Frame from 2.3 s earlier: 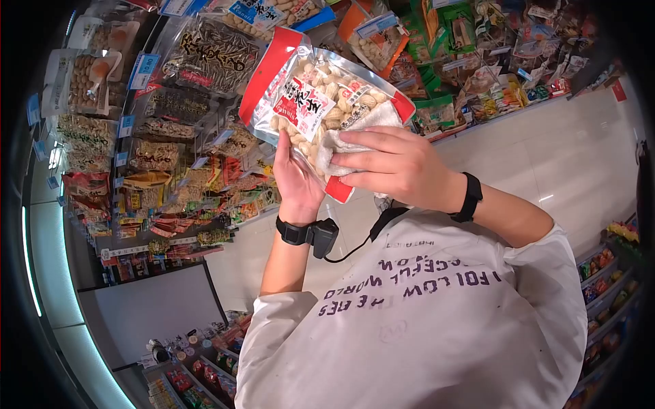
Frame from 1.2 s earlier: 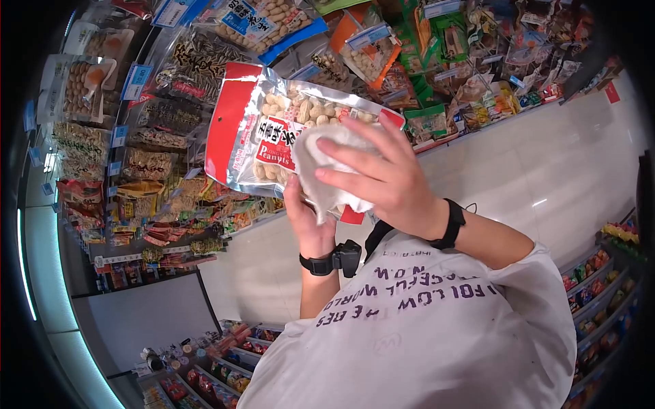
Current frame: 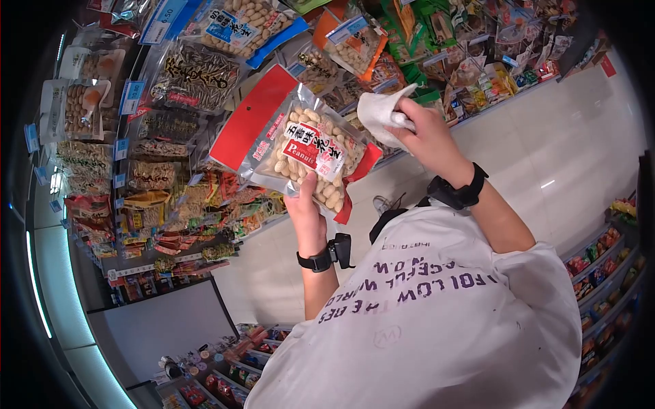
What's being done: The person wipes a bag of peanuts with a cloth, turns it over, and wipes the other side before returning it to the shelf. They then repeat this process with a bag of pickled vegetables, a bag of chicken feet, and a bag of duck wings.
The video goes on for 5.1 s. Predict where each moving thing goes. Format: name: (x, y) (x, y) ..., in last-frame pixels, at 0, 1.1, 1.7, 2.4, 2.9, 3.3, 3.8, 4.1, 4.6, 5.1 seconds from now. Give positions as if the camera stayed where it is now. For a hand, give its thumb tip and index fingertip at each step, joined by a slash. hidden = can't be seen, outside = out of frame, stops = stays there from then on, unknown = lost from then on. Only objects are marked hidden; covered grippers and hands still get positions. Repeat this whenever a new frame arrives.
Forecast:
red and clear peanut bag: (299, 146) (315, 146) (320, 150) (324, 153) (321, 154) (312, 153) (310, 152) (310, 139) (358, 147) (335, 152)
white cloth: (383, 115) (358, 130) (348, 153) (339, 145) (346, 146) (350, 140) (373, 133) (370, 139) (381, 107) (359, 116)
left hand: (310, 174)/(297, 159) (330, 176)/(321, 161) (311, 175)/(321, 159) (325, 166)/(332, 156) (307, 166)/(320, 153) (301, 166)/(311, 152) (306, 173)/(306, 161) (331, 170)/(322, 158) (367, 184)/(360, 174) (351, 189)/(343, 172)
right hand: (388, 130)/(388, 106) (369, 147)/(361, 131) (386, 160)/(353, 130) (348, 154)/(343, 135) (359, 150)/(350, 136) (367, 162)/(355, 140) (377, 139)/(370, 124) (374, 140)/(368, 124) (386, 112)/(375, 89) (384, 124)/(354, 109)

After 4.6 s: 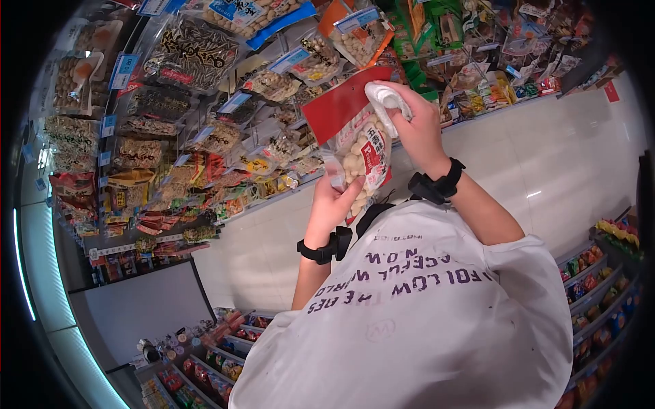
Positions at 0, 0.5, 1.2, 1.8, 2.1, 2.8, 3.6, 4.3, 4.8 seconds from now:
red and clear peanut bag: (355, 141) (331, 145) (284, 149) (249, 181) (225, 180) (243, 189) (221, 193) (237, 210) (236, 207)
white cloth: (385, 104) (361, 111) (324, 171) (325, 183) (260, 170) (225, 191) (200, 207) (212, 203) (217, 216)
left hand: (361, 180)/(354, 169) (344, 184)/(337, 166) (272, 177)/(277, 159) (243, 203)/(248, 184) (241, 201)/(242, 186) (234, 215)/(241, 199) (229, 217)/(229, 205) (239, 222)/(239, 209) (240, 228)/(239, 210)
right hand: (390, 110)/(382, 85) (386, 122)/(357, 104) (337, 189)/(315, 185) (336, 179)/(321, 177) (276, 192)/(252, 167) (267, 214)/(268, 195) (218, 218)/(193, 217) (224, 208)/(207, 204) (234, 226)/(213, 224)

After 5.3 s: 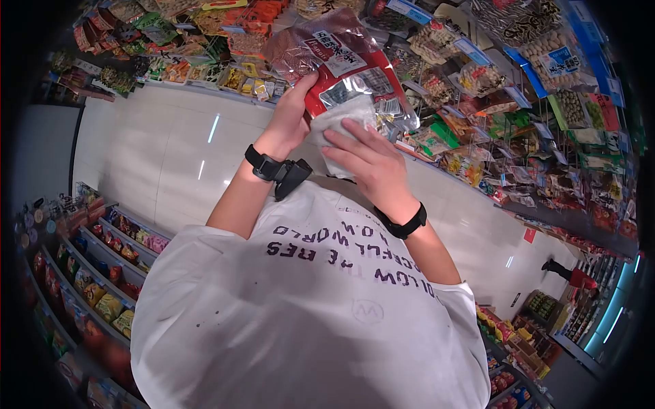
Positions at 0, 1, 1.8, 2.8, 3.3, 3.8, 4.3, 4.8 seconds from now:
red and clear peanut bag: (343, 80) (332, 69) (335, 86) (347, 111) (372, 77) (574, 106) (591, 122) (621, 105)
white cloth: (343, 128) (378, 133) (400, 104) (360, 99) (426, 100) (590, 154) (592, 170) (623, 158)
left hand: (314, 73)/(329, 73) (290, 65)/(312, 64) (292, 83)/(313, 77) (326, 125)/(332, 110) (343, 86)/(357, 89) (530, 219)/(565, 159) (568, 166)/(597, 115) unknown
right hand: (355, 158)/(332, 146) (389, 150)/(375, 130) (412, 131)/(406, 88) (371, 131)/(341, 105) (428, 148)/(414, 106) (539, 161)/(605, 168) (585, 179)/(581, 143) (619, 150)/(610, 121)

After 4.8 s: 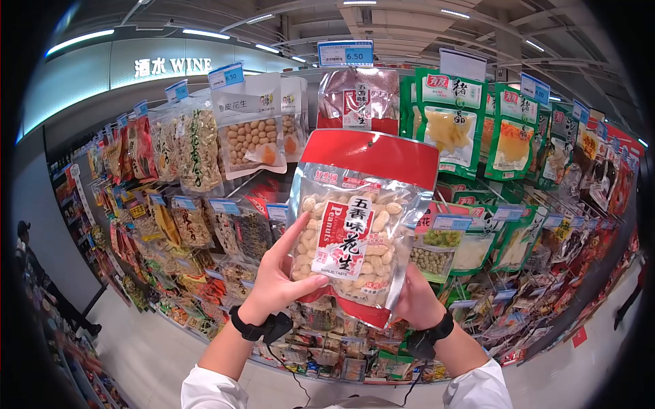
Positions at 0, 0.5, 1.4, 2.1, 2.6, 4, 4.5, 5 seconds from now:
red and clear peanut bag: (356, 225) (303, 182) (321, 134) (340, 142) (359, 138) stops
white cloth: (415, 251) (427, 186) (393, 70) (420, 94) (463, 169) (459, 182) (456, 181) (473, 189)
left hand: (327, 279)/(304, 211) (282, 223)/(258, 161) (311, 177)/(290, 121) (322, 168)/(301, 119) (416, 172)/(405, 128) (362, 179)/(369, 175) (371, 161)/(378, 163) (413, 127)/(417, 136)
right hand: (404, 255)/(375, 248) (437, 178)/(432, 164) (407, 55)/(384, 43) (431, 86)/(417, 77) (470, 165)/(465, 147) (467, 180)/(459, 169) (461, 180)/(455, 169) (480, 184)/(475, 170)

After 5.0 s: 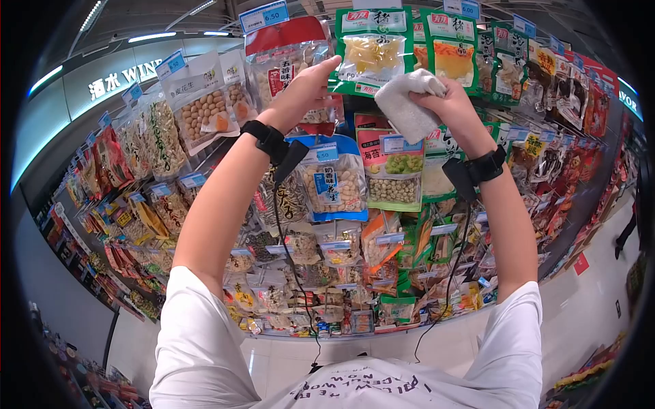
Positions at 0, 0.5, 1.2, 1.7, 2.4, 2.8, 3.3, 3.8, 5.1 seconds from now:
white cloth: (409, 104) (429, 122) (397, 314) (342, 295) (314, 308) (289, 317) (270, 340) (258, 354) (250, 381)
green pickled snack pouch: (372, 51) (390, 55) (363, 274) (339, 297) (332, 309) (299, 323) (254, 349) (235, 358) (225, 361)
left hand: (336, 61)/(347, 70) (362, 74)/(364, 61) (360, 287)/(360, 273) (339, 301)/(334, 286) (319, 330)/(318, 319) (267, 320)/(286, 314) (233, 338)/(254, 332) (223, 348)/(239, 342) (217, 356)/(231, 347)
right hand: (414, 97)/(408, 87) (438, 119)/(429, 106) (406, 314)/(394, 303) (349, 309)/(340, 298) (316, 327)/(303, 315) (292, 336)/(280, 323) (279, 354)/(267, 339) (271, 365)/(253, 349) (264, 389)/(241, 379)

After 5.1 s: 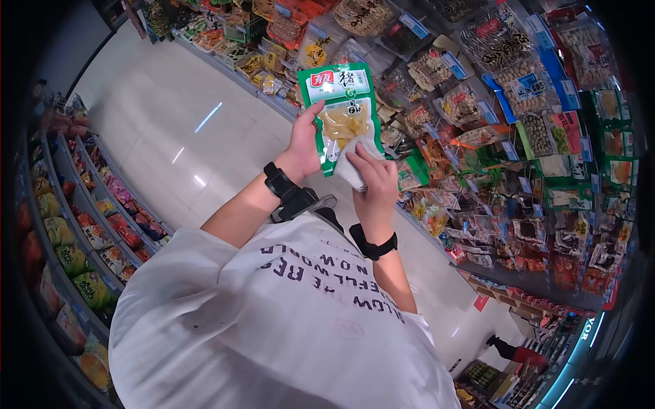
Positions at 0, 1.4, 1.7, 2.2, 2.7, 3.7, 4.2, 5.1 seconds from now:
white cloth: (355, 162) (377, 132) (396, 142) (358, 125) (400, 142) (379, 116) (345, 125) (364, 126)
green pickled snack pouch: (342, 117) (348, 115) (365, 124) (361, 104) (357, 128) (357, 130) (347, 113) (334, 110)
left hand: (322, 101)/(347, 102) (327, 115)/(348, 104) (359, 123)/(377, 122) (344, 93)/(375, 105) (344, 107)/(356, 110) (347, 99)/(370, 111) (321, 85)/(352, 95) (301, 75)/(335, 81)
right hand: (359, 180)/(352, 154) (381, 149)/(383, 120) (400, 161)/(399, 131) (353, 147)/(365, 112) (386, 148)/(380, 133) (372, 127)/(387, 103) (346, 149)/(333, 120) (369, 149)/(358, 121)

